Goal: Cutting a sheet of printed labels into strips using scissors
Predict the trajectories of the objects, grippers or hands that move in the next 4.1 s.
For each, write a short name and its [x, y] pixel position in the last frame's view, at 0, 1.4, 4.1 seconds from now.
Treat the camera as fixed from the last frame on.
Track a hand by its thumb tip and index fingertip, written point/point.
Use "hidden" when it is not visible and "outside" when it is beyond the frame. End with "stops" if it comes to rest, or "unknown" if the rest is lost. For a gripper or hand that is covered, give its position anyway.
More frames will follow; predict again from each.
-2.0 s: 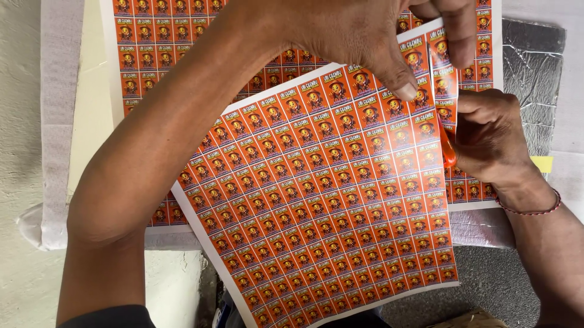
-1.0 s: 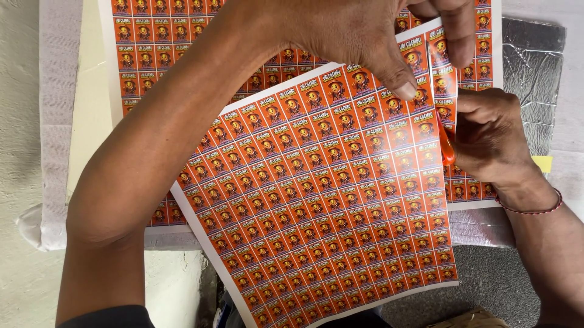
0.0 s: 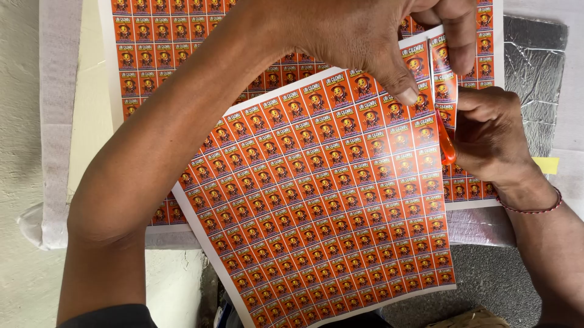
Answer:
sheet of orange labels: [327, 193] [324, 194] [321, 178]
left hand: [417, 119]/[454, 77] [413, 117]/[456, 74] [412, 71]/[422, 29]

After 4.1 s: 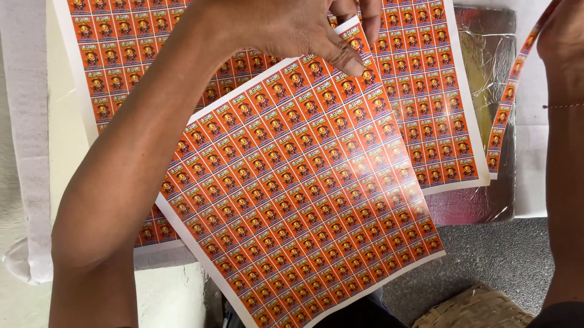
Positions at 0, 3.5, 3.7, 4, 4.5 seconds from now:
orange-handled scissors: hidden [351, 117] [359, 118] [400, 108] [397, 99]
sheet of orange labels: [303, 182] [245, 147] [243, 133] [246, 140] [231, 148]

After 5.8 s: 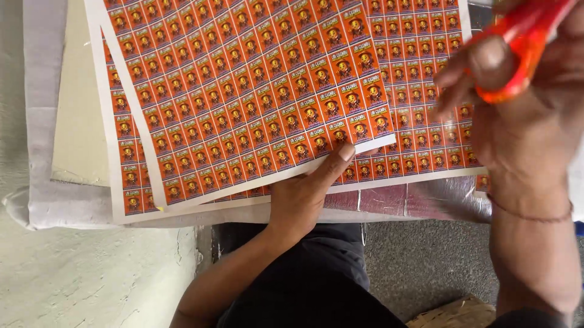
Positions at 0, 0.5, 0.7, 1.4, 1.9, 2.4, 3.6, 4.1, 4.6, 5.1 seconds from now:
orange-handled scissors: [525, 41] [414, 206] [394, 202] [383, 196] stops
sheet of orange labels: [251, 82] [248, 88] [247, 88] [249, 95] [247, 96] [251, 95] [249, 97] [249, 97] [253, 101] [254, 103]
right hand: [473, 54]/[520, 15] [402, 231]/[394, 198] [380, 232]/[376, 194] [368, 221]/[365, 187] [371, 224]/[368, 188] [370, 222]/[367, 189] [369, 223]/[366, 188] [370, 224]/[368, 191] [372, 226]/[370, 189] [371, 226]/[371, 183]

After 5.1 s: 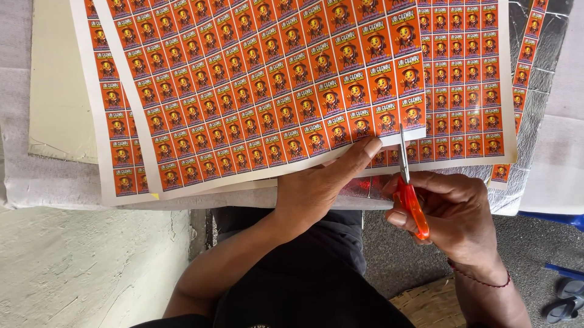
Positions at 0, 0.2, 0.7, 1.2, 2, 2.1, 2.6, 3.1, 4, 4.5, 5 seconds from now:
sheet of orange labels: [267, 79] [268, 80] [274, 79] [275, 78] [276, 79] [277, 79] [276, 81] [276, 81] [283, 79] stops
left hand: [357, 156]/[369, 143] [357, 155]/[370, 141] [363, 156]/[375, 143] [359, 162]/[373, 145] [362, 161]/[372, 146] [363, 160]/[373, 147] [370, 173]/[372, 153] [359, 164]/[374, 149] [367, 167]/[377, 154] stops

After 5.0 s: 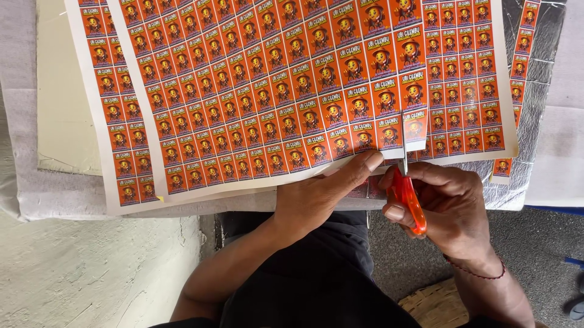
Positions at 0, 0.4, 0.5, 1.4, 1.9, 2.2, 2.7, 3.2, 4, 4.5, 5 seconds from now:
orange-handled scissors: [407, 183] [407, 183] [408, 183] [406, 177] [405, 177] [406, 175] [407, 173] [407, 172] [410, 172] [408, 171] [404, 169]
left hand: [362, 169]/[370, 156] [357, 167]/[369, 155] [367, 171]/[366, 160] [362, 176]/[369, 159] [348, 166]/[366, 157] [351, 168]/[370, 157] [363, 167]/[374, 160] [360, 166]/[373, 158] [364, 184]/[370, 159] [362, 165]/[376, 158] [363, 165]/[375, 159]
right hand: [387, 215]/[384, 177] [388, 214]/[383, 179] [388, 213]/[382, 179] [384, 209]/[381, 169] [382, 208]/[380, 169] [386, 204]/[383, 169] [385, 202]/[384, 179] [383, 201]/[383, 170] [387, 199]/[386, 168] [384, 197]/[385, 170] [383, 197]/[385, 161]

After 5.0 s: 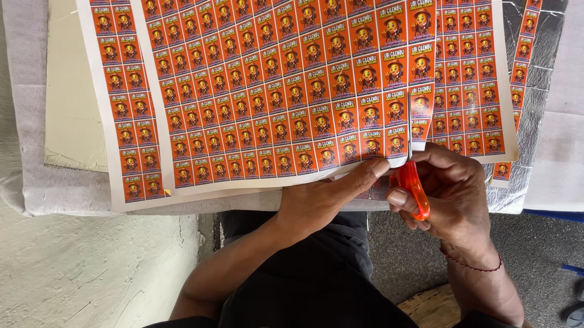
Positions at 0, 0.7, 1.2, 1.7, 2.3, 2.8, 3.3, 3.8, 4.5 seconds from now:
orange-handled scissors: [411, 171] [410, 170] [407, 171] [408, 176] [412, 174] [412, 173] [411, 173] [418, 187] [427, 178]
left hand: [368, 166]/[380, 161] [367, 169]/[381, 162] [364, 178]/[373, 164] [357, 180]/[371, 162] [370, 181]/[381, 168] [370, 185]/[380, 169] [370, 187]/[382, 170] [353, 171]/[357, 169] [340, 170]/[356, 153]
right hand: [389, 198]/[391, 163] [391, 200]/[404, 158] [391, 202]/[401, 156] [388, 204]/[392, 165] [388, 199]/[396, 164] [383, 195]/[386, 168] [384, 196]/[387, 162] [386, 188]/[387, 164] [397, 192]/[398, 157]

